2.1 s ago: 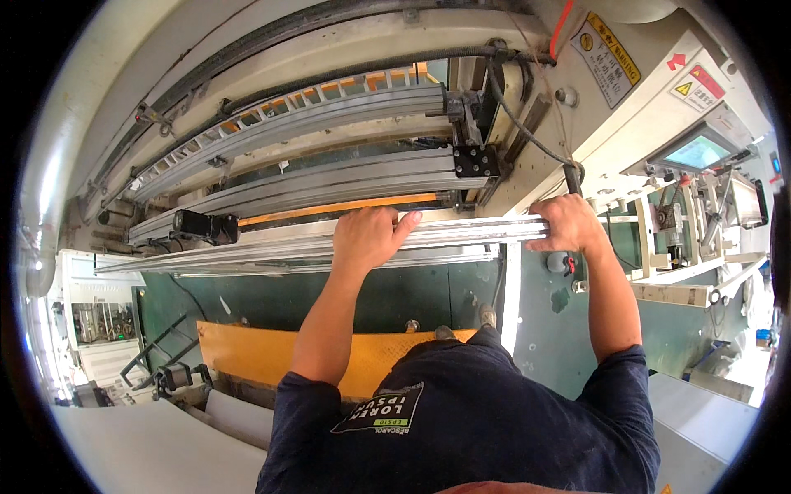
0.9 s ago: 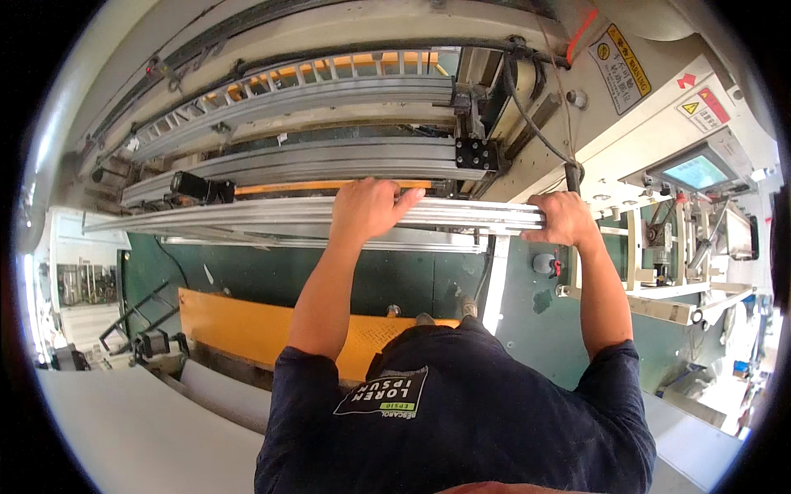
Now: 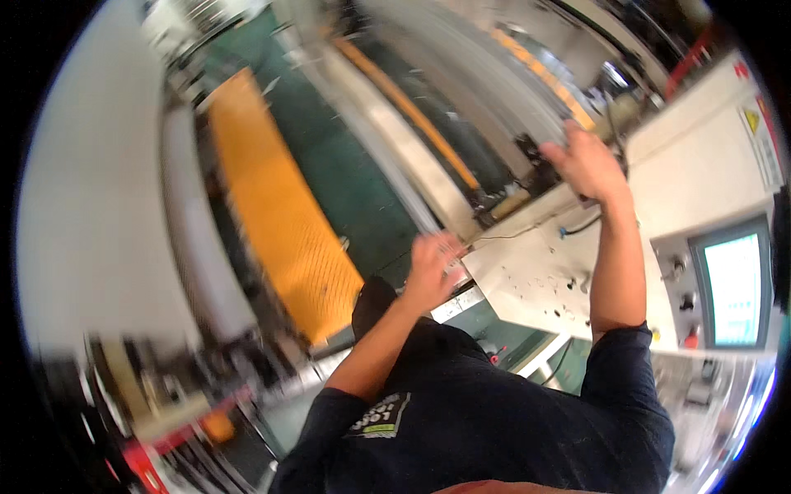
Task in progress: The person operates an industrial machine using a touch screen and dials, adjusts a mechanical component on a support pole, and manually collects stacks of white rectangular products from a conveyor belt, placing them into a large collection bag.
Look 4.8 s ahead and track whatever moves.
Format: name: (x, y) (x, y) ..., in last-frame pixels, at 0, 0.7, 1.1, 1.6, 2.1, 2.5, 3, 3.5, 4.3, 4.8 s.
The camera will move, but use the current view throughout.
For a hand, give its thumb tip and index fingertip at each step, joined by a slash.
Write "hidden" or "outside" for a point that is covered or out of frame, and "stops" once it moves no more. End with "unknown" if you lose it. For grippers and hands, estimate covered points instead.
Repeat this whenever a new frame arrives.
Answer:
left hand: (460, 270)/(459, 251) (351, 477)/(352, 476) outside outside outside outside (125, 483)/(126, 480) (118, 476)/(123, 478) (123, 477)/(126, 478) (151, 488)/(155, 490)
right hand: (547, 146)/(567, 136) (363, 402)/(357, 388) (277, 492)/(274, 485) outside outside outside (121, 475)/(123, 477) (122, 480)/(122, 479) (124, 480)/(126, 480) outside/(152, 493)

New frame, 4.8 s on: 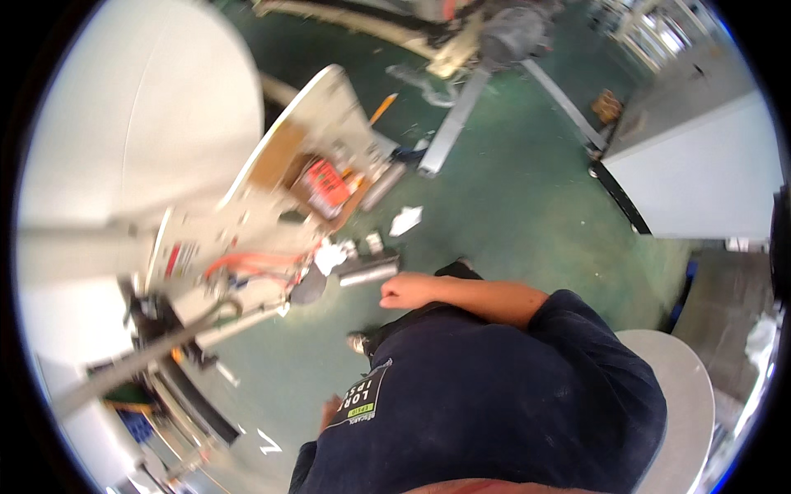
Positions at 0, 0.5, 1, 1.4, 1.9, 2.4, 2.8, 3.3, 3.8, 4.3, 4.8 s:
left hand: (335, 377)/(345, 382) (461, 126)/(459, 137) (618, 42)/(612, 44) (604, 7)/(598, 9) outside outside outside outside unknown
right hand: (381, 306)/(389, 302) (590, 112)/(587, 117) (620, 93)/(619, 97) (622, 12)/(620, 13) outside outside unknown

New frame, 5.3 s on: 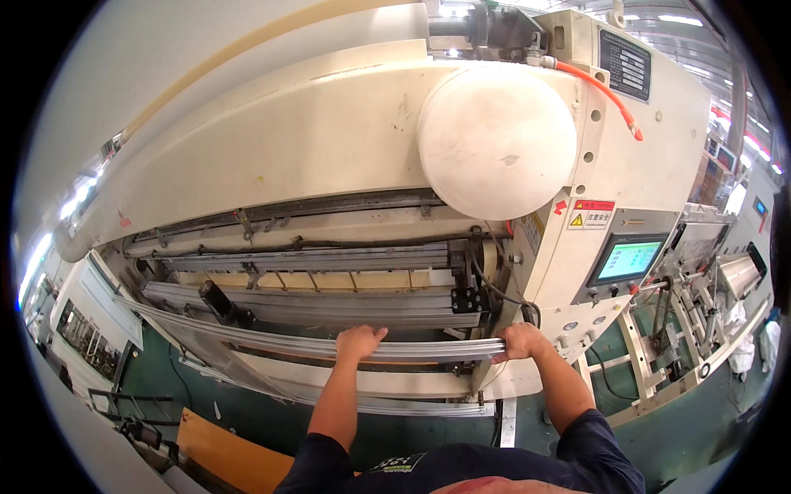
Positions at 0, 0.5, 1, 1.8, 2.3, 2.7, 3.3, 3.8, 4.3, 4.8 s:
left hand: (385, 328)/(370, 339) (387, 326)/(372, 339) (383, 328)/(370, 340) (382, 321)/(367, 328) (477, 401)/(469, 393) (613, 418)/(610, 416) (624, 435)/(619, 435) (710, 393)/(706, 394) (708, 382)/(704, 383) (740, 344)/(738, 347)
right hand: (493, 363)/(501, 345) (494, 362)/(506, 345) (494, 362)/(507, 344) (495, 355)/(506, 336) (577, 460)/(576, 453) (625, 484)/(622, 486) (681, 463)/(679, 464) (692, 459)/(687, 465) (744, 396)/(742, 398) (750, 363)/(749, 365)

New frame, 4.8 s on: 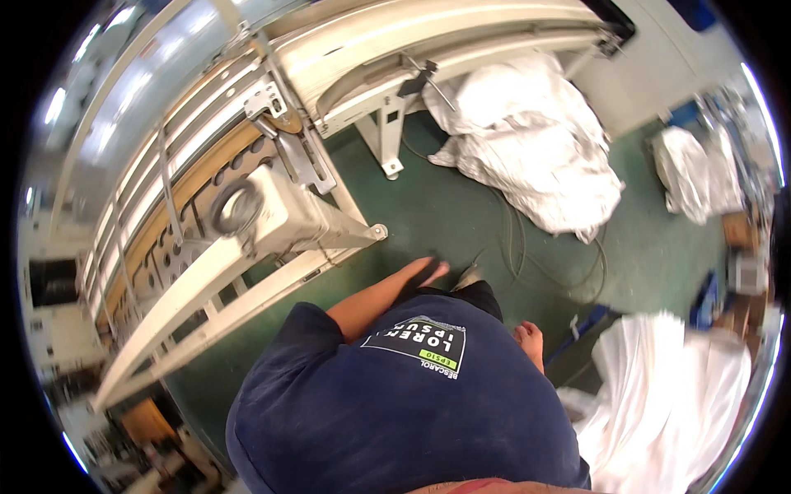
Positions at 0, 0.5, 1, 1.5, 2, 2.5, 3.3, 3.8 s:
left hand: (446, 270)/(439, 274) (427, 259)/(427, 264) (462, 205)/(462, 212) (468, 217)/(470, 225) (471, 203)/(469, 214) (473, 200)/(472, 206) (483, 208)/(482, 211) (477, 191)/(478, 200)
right hand: (518, 327)/(519, 323) (570, 102)/(564, 98) (474, 25)/(465, 20) (455, 7)/(453, 10) (518, 18)/(519, 13) (529, 15)/(531, 7) (440, 14)/(426, 3) (442, 42)/(436, 41)

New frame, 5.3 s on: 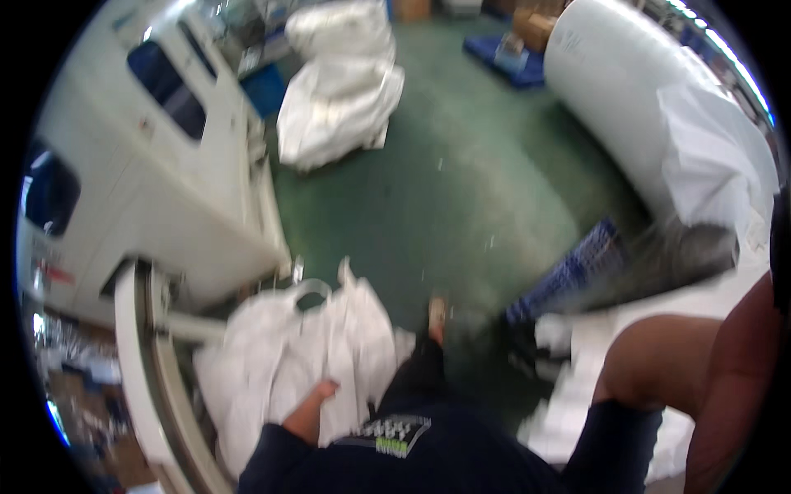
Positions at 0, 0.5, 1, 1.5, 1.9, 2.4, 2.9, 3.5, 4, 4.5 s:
left hand: (340, 387)/(341, 387) (408, 152)/(408, 153) (380, 168)/(378, 175) (375, 64)/(373, 69) (384, 36)/(383, 39) outside outside outside (265, 10)/(261, 11) (228, 49)/(226, 53)

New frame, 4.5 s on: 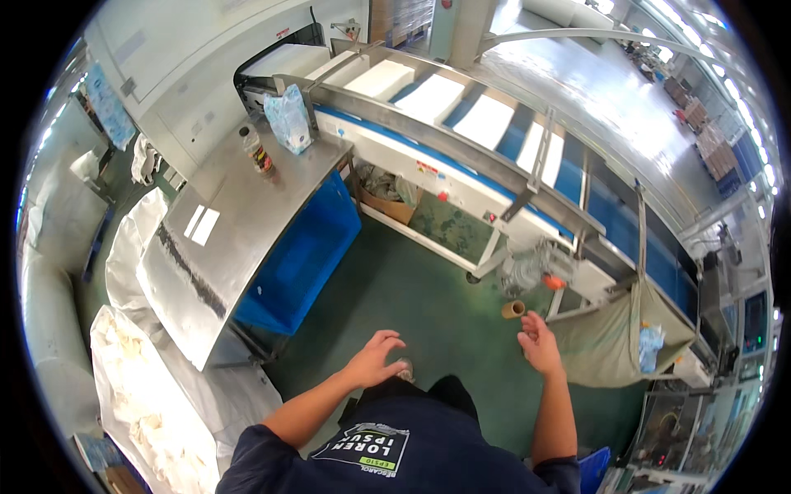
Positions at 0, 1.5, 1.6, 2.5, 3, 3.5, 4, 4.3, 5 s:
large white bulk bag full of tissues: (167, 414) (167, 414) (167, 414) (167, 414) (167, 414) (187, 368) (189, 370) (189, 379) (182, 379)
stack of white folded tissues: hidden (424, 74) (411, 82) (222, 338) hidden hidden hidden hidden hidden
left hand: (404, 367)/(402, 347) (394, 108)/(422, 96) (376, 118)/(410, 103) (267, 380)/(236, 343) (230, 426)/(214, 422) (265, 461)/(251, 446) outside/(252, 493) outside outside
right hand: (522, 335)/(530, 312) (455, 48)/(437, 52) (439, 62)/(420, 60) (189, 304)/(182, 315) (195, 350)/(185, 346) (251, 415)/(245, 404) (246, 443)/(238, 432) (252, 445)/(254, 442) (195, 454)/(195, 446)

